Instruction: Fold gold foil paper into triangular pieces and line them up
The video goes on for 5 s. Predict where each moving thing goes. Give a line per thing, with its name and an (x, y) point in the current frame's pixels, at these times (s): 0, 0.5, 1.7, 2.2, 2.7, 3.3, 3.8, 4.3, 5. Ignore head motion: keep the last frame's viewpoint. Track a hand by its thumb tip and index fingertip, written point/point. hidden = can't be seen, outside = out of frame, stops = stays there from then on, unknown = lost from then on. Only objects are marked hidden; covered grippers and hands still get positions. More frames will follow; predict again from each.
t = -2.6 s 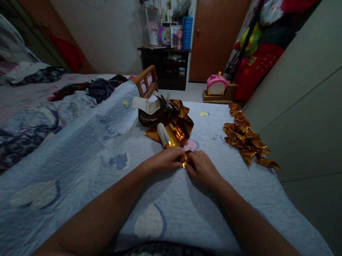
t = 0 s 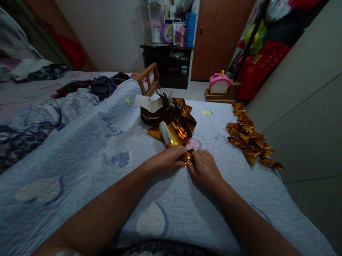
small folded gold foil paper: (189, 157) (189, 159) (190, 160) (190, 160) (190, 158) (193, 159) (194, 159) stops
left hand: (184, 164)/(183, 163) (184, 164)/(184, 163) (187, 164)/(193, 159) (187, 165)/(192, 161) (188, 164)/(192, 158) (193, 161)/(194, 157) (191, 162)/(192, 160) (192, 161)/(194, 156) (195, 162)/(197, 161)
right hand: (188, 162)/(190, 160) (191, 165)/(196, 159) (202, 156)/(200, 156) (201, 155)/(200, 158) (198, 153)/(197, 152) (198, 155)/(197, 148) (198, 159)/(195, 147) (198, 157)/(197, 149) (199, 155)/(199, 152)

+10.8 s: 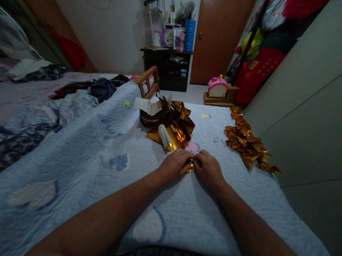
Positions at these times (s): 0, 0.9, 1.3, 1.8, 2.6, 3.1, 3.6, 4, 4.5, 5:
left hand: (190, 165)/(193, 161) (193, 167)/(194, 163) (192, 166)/(193, 165) (192, 167)/(193, 164) (192, 167)/(193, 166) (192, 166)/(193, 166) (191, 165)/(193, 163) (195, 172)/(191, 168) (195, 167)/(195, 168) (191, 166)/(191, 167)
right hand: (195, 161)/(192, 162) (197, 162)/(191, 164) (198, 161)/(190, 160) (197, 161)/(191, 157) (203, 167)/(194, 167) (202, 169)/(199, 163) (198, 166)/(193, 166) (194, 166)/(191, 168) (200, 165)/(196, 165) (200, 167)/(195, 159)

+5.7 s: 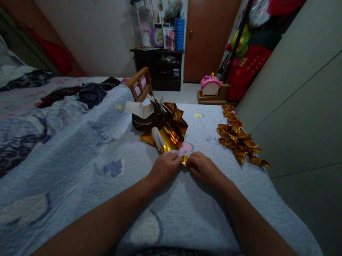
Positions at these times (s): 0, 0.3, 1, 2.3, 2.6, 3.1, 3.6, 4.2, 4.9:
left hand: (180, 163)/(179, 166) (177, 163)/(180, 163) (182, 163)/(182, 165) (181, 162)/(179, 165) (181, 162)/(178, 164) (180, 161)/(177, 163) (175, 159)/(177, 159) (181, 170)/(183, 169) (176, 172)/(177, 174)
right hand: (191, 166)/(187, 169) (191, 166)/(186, 168) (191, 164)/(188, 168) (193, 162)/(192, 166) (193, 161)/(192, 165) (191, 160)/(193, 164) (190, 159)/(193, 165) (186, 158)/(188, 155) (195, 159)/(193, 151)

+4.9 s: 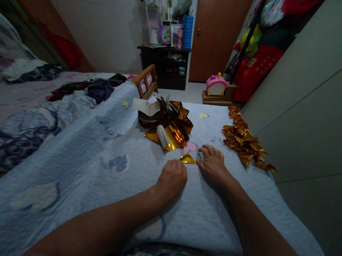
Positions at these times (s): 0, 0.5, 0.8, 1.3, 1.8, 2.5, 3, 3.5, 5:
left hand: (179, 170)/(180, 172) (183, 163)/(184, 163) (186, 162)/(186, 161) (186, 158)/(190, 154) (192, 166)/(191, 153) (192, 165)/(189, 154) (190, 163)/(189, 153) (189, 165)/(188, 154) (192, 162)/(186, 157)
right hand: (199, 159)/(197, 151) (191, 161)/(188, 157) (190, 161)/(187, 159) (194, 158)/(190, 157) (195, 154)/(193, 156) (194, 163)/(189, 154) (195, 162)/(190, 154) (195, 162)/(196, 156) (193, 164)/(192, 159)

